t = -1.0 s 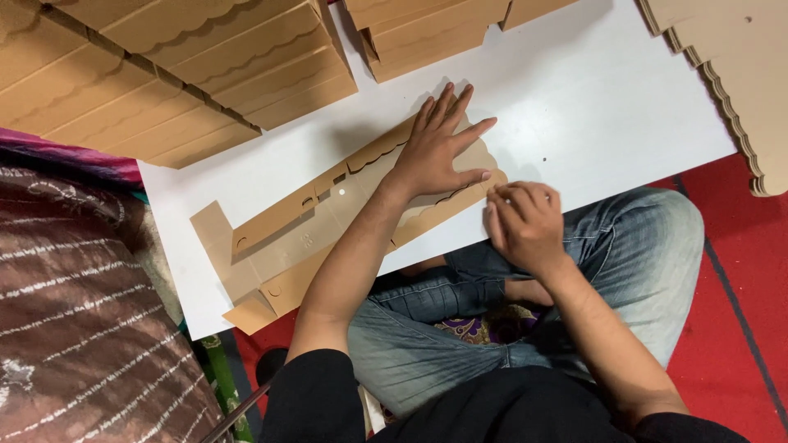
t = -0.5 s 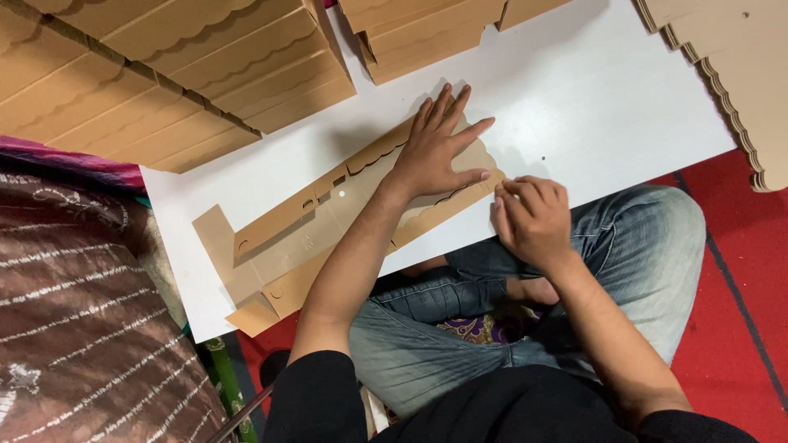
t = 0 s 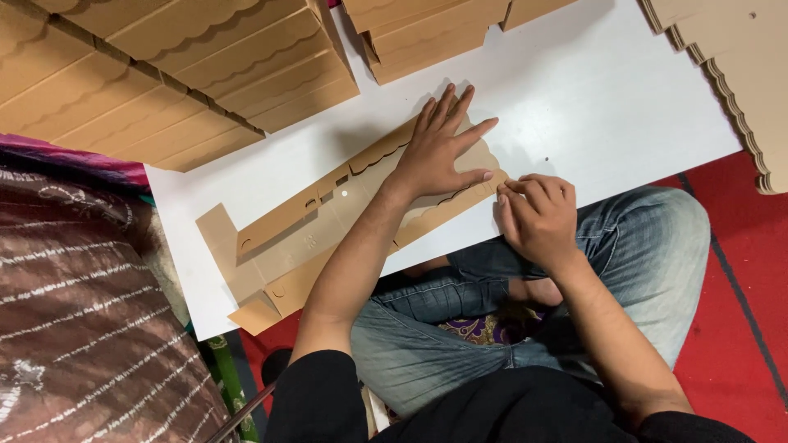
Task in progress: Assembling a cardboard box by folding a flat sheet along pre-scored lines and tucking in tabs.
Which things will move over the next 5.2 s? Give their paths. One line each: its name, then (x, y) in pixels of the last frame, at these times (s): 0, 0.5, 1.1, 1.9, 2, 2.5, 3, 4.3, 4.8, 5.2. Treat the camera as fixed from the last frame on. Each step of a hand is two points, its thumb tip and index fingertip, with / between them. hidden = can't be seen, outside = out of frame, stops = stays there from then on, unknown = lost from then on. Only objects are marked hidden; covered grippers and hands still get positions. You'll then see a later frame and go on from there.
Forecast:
right hand: (499, 197)/(500, 194) (495, 200)/(495, 199) (496, 200)/(497, 197) (490, 202)/(490, 202) (502, 194)/(502, 194) (502, 195)/(502, 195) (502, 194)/(501, 193) (477, 213)/(477, 209) (475, 214)/(475, 211) (485, 205)/(485, 204)

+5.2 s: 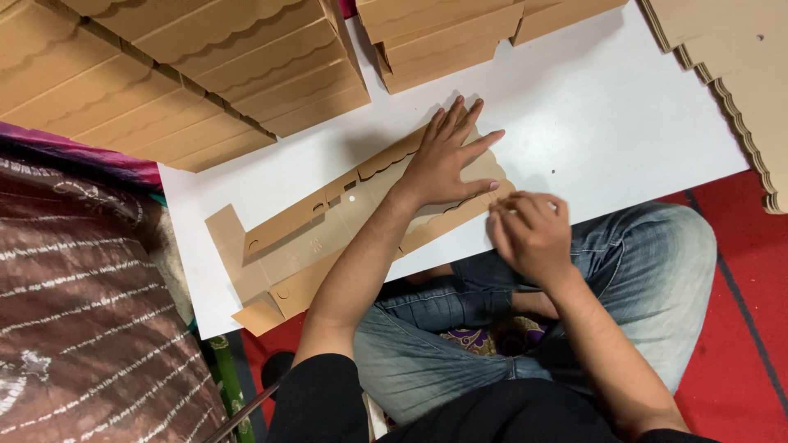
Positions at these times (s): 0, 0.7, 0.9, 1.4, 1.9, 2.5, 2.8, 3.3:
left hand: (496, 187)/(504, 135) (489, 172)/(499, 136) (469, 155)/(499, 134) (462, 154)/(497, 135) (484, 170)/(499, 137) (478, 165)/(498, 138) (474, 159)/(497, 138) (481, 163)/(498, 137)
right hand: (492, 214)/(492, 213) (488, 216)/(488, 213) (484, 215)/(484, 214) (474, 228)/(474, 226) (477, 231)/(476, 225) (496, 219)/(495, 210) (486, 219)/(486, 210) (498, 209)/(498, 207)

